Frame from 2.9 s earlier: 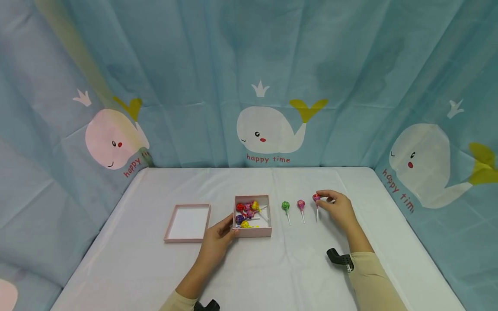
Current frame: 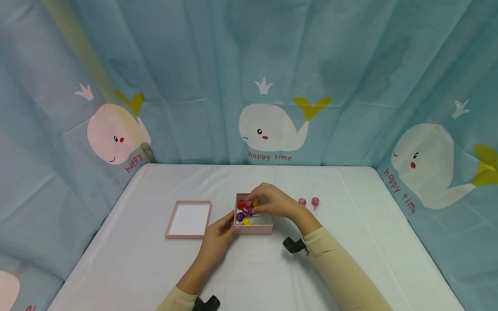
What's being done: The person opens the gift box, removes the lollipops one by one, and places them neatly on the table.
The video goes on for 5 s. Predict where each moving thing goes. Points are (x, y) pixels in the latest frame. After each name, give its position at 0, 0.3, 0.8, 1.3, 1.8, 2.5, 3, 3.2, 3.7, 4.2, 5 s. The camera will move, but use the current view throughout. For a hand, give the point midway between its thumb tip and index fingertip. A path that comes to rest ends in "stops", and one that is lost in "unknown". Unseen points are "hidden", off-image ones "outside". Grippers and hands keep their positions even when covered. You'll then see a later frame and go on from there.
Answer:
yellow lollipop: (246, 222) (246, 222) (246, 222) (246, 222) (247, 222) (252, 205) (268, 199) (276, 202) (290, 203) (316, 191) (332, 195)
right hand: (244, 208) (241, 214) (240, 221) (239, 225) (239, 223) (245, 206) (262, 200) (270, 203) (286, 204) (311, 191) (329, 194)

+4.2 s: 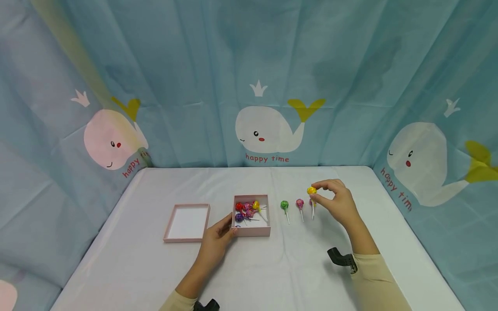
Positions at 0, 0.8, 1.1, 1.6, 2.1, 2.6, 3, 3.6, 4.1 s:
yellow lollipop: (312, 192) (329, 195) (329, 200) (327, 203) stops
right hand: (308, 192) (326, 194) (326, 198) (325, 201) (325, 202) (326, 197) (318, 190) (294, 187) (270, 187)

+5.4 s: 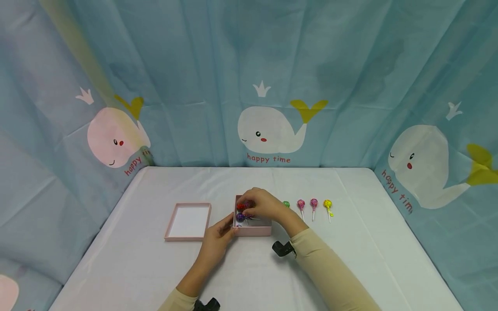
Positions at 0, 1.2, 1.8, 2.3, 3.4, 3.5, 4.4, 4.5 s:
purple lollipop: (240, 218) (240, 220) (240, 215) (246, 203) (285, 204) (287, 203) (332, 186) (336, 185)
right hand: (235, 210) (234, 222) (233, 217) (238, 205) (278, 205) (281, 204) (328, 185) (332, 184)

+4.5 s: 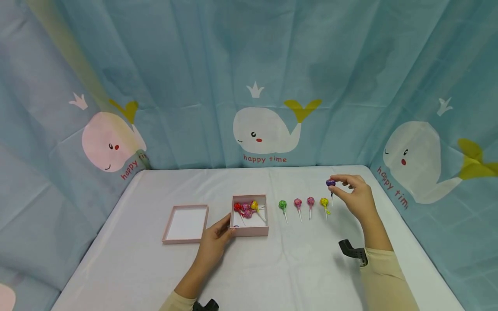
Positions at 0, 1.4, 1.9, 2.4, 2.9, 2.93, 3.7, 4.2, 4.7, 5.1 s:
purple lollipop: (331, 183) (336, 201) stops
right hand: (327, 182) (334, 200) (334, 198) (328, 186) (304, 181) (302, 180) (262, 184) (245, 195) (236, 204) (231, 207)

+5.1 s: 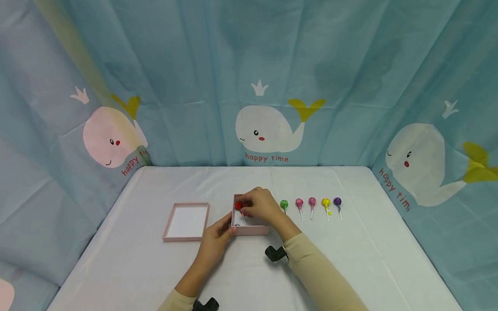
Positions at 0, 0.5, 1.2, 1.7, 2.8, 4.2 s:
red lollipop: (238, 206) (238, 209) (238, 209) (239, 205) (265, 198) (292, 224)
right hand: (233, 206) (232, 209) (231, 211) (231, 206) (258, 198) (287, 226)

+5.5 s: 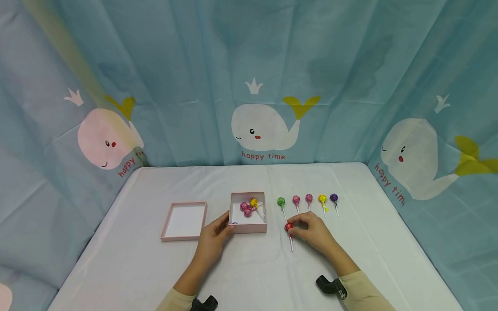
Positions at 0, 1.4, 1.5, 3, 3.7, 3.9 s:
pink lollipop: (247, 213) (247, 213) (247, 213) (248, 213) (242, 205) (239, 200)
right hand: (284, 229) (260, 203) (257, 201) (242, 216) (235, 208) (233, 204)

